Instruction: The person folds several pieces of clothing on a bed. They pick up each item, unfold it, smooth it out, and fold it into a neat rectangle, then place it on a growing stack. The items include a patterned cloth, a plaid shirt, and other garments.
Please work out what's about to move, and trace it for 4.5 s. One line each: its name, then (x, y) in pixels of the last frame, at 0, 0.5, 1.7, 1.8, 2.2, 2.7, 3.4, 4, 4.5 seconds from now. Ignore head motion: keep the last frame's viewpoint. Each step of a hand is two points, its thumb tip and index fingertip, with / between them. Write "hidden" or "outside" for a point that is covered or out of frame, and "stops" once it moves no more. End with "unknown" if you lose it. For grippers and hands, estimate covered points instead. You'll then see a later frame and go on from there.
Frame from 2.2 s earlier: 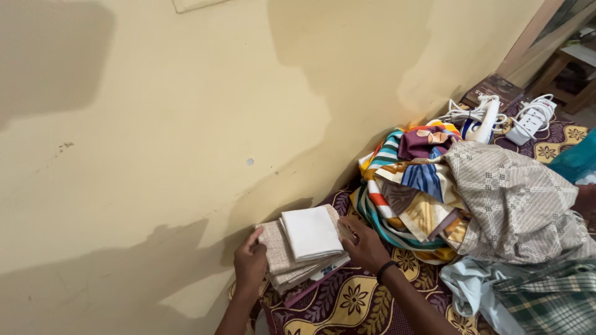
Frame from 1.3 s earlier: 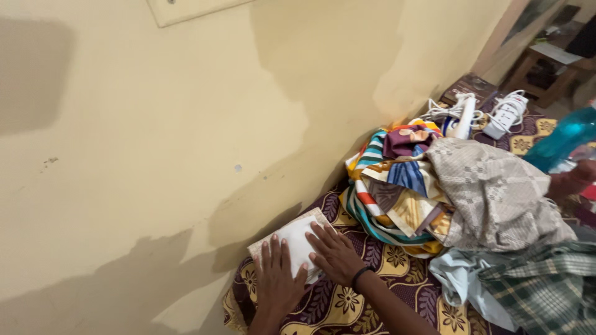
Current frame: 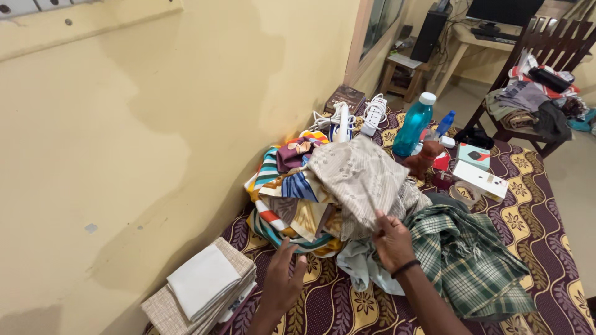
beige patterned pillowcase: (365, 184) (359, 254) (387, 299) (384, 303) (391, 314) (388, 313) (387, 317) outside outside
left hand: (302, 257)/(295, 245) (321, 262)/(306, 244) outside/(315, 305) outside/(311, 310) outside/(318, 332) outside (326, 324)/(331, 317) (299, 306)/(299, 289) (314, 304)/(316, 284)
right hand: (378, 216)/(375, 222) outside outside/(400, 329) outside outside (397, 314)/(404, 287) (414, 300)/(416, 289) outside outside

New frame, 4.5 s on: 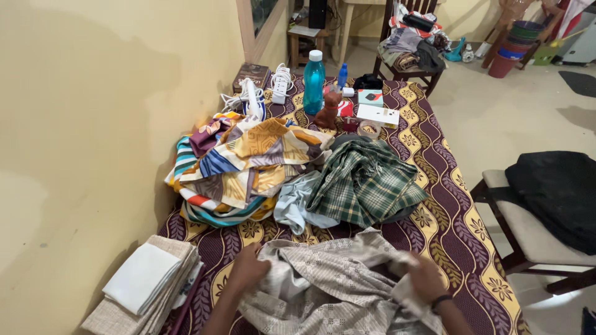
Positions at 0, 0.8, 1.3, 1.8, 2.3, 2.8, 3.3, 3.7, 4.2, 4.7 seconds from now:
beige patterned pillowcase: (335, 284) (359, 262) (366, 246) (338, 254) (339, 260) (354, 271) (356, 208) (353, 206) (351, 250) (377, 249)
left hand: (264, 263)/(263, 246) (227, 225)/(225, 222) (207, 204)/(206, 198) (250, 237)/(243, 231) (246, 247)/(239, 239) (261, 264)/(252, 252) (227, 188)/(216, 166) (232, 192)/(233, 167) (236, 236)/(232, 231) (283, 203)/(266, 180)
right hand: (403, 256)/(410, 250) (495, 247)/(483, 246) (531, 196)/(526, 195) (387, 255)/(384, 254) (374, 277)/(378, 278) (451, 251)/(446, 244) (485, 179)/(479, 162) (491, 190)/(483, 176) (464, 282)/(456, 286) (350, 299)/(361, 267)

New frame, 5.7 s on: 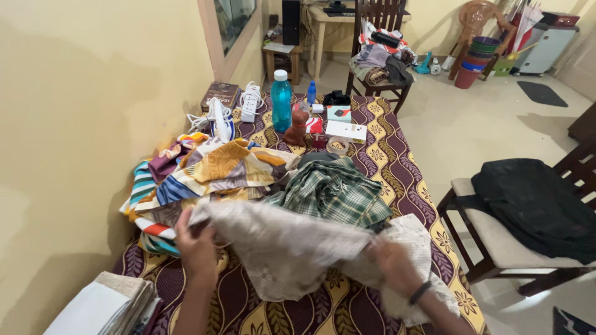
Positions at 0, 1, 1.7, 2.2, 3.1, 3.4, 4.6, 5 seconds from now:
beige patterned pillowcase: (312, 251) (322, 281) (321, 281) (297, 229) (310, 228) (319, 189) (321, 237) (316, 250)
left hand: (211, 228)/(187, 208) (283, 291)/(277, 282) (296, 305)/(297, 285) (159, 220)/(171, 206) (181, 187)/(174, 172) (176, 146)/(155, 111) (165, 181)/(161, 166) (193, 196)/(192, 188)
right hand: (375, 240)/(369, 253) (338, 266)/(337, 262) (331, 275)/(334, 270) (418, 155)/(407, 147) (455, 172)/(462, 166) (495, 146)/(498, 142) (501, 180)/(507, 164) (467, 188)/(469, 174)

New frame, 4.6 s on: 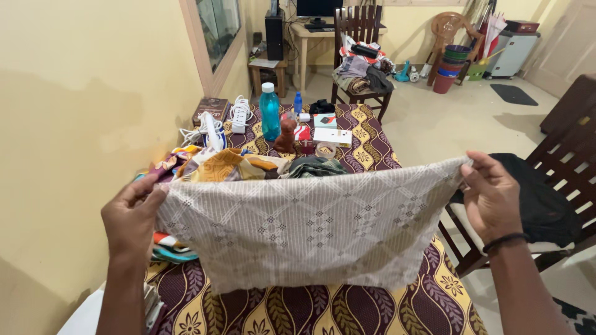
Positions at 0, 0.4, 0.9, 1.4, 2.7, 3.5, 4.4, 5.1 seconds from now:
beige patterned pillowcase: (312, 231) (309, 247) (305, 239) (300, 215) (304, 293) (304, 329) outside (312, 329)
left hand: (164, 189)/(159, 176) (189, 204)/(188, 197) (187, 198)/(187, 195) (174, 171)/(172, 166) outside/(174, 331) outside outside (224, 311)/(214, 312)
right hand: (467, 169)/(471, 155) (442, 180)/(443, 168) (415, 178)/(422, 165) (428, 157)/(431, 147) (442, 289)/(438, 293) (447, 317)/(446, 307) outside (383, 281)/(387, 283)

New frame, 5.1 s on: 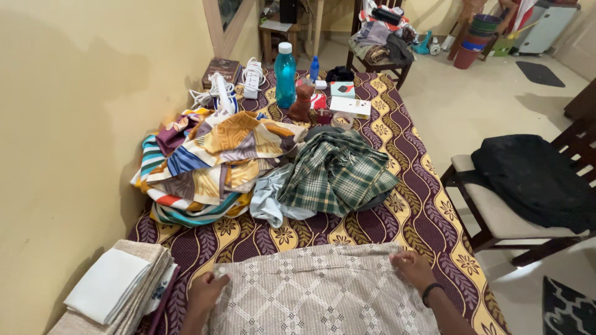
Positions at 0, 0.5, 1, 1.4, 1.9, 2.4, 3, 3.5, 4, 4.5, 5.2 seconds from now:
beige patterned pillowcase: (317, 296) (316, 294) (325, 276) (325, 277) (325, 276) (322, 277) (323, 279) (320, 286) stops
left hand: (231, 274)/(220, 275) (227, 262)/(214, 257) (242, 241)/(227, 227) (245, 251)/(235, 249) (224, 241)/(218, 242) (231, 245)/(218, 244) (239, 254)/(220, 242) (255, 284)/(244, 261) (228, 289)/(213, 292) (232, 293)/(215, 288) outside
right hand: (389, 255)/(393, 257) (394, 244)/(402, 240) (403, 235)/(412, 224) (405, 244)/(404, 245) (412, 224)/(413, 225) (396, 227)/(410, 220) (396, 232)/(404, 219) (400, 260)/(403, 242) (416, 277)/(431, 275) (421, 278)/(436, 279) (432, 328)/(439, 316)

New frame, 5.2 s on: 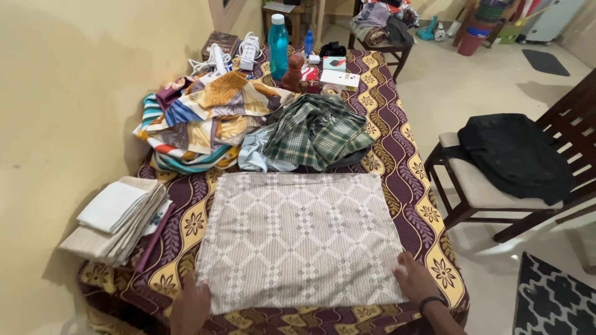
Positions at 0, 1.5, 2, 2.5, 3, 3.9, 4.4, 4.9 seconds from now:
beige patterned pillowcase: (300, 240) (303, 215) (303, 218) (301, 217) (298, 213) (298, 202) (303, 211) (305, 224)
left hand: (205, 282)/(195, 271) (211, 199)/(213, 199) (214, 185)/(218, 193) (216, 189)/(207, 189) (219, 212)/(209, 211) (216, 228)/(222, 216) (204, 186)/(203, 182) (217, 189)/(214, 189)
right hand: (393, 268)/(400, 259) (393, 185)/(392, 183) (381, 178)/(382, 178) (374, 180)/(383, 177) (365, 210)/(369, 204) (382, 222)/(371, 206) (404, 192)/(406, 188) (379, 187)/(388, 186)

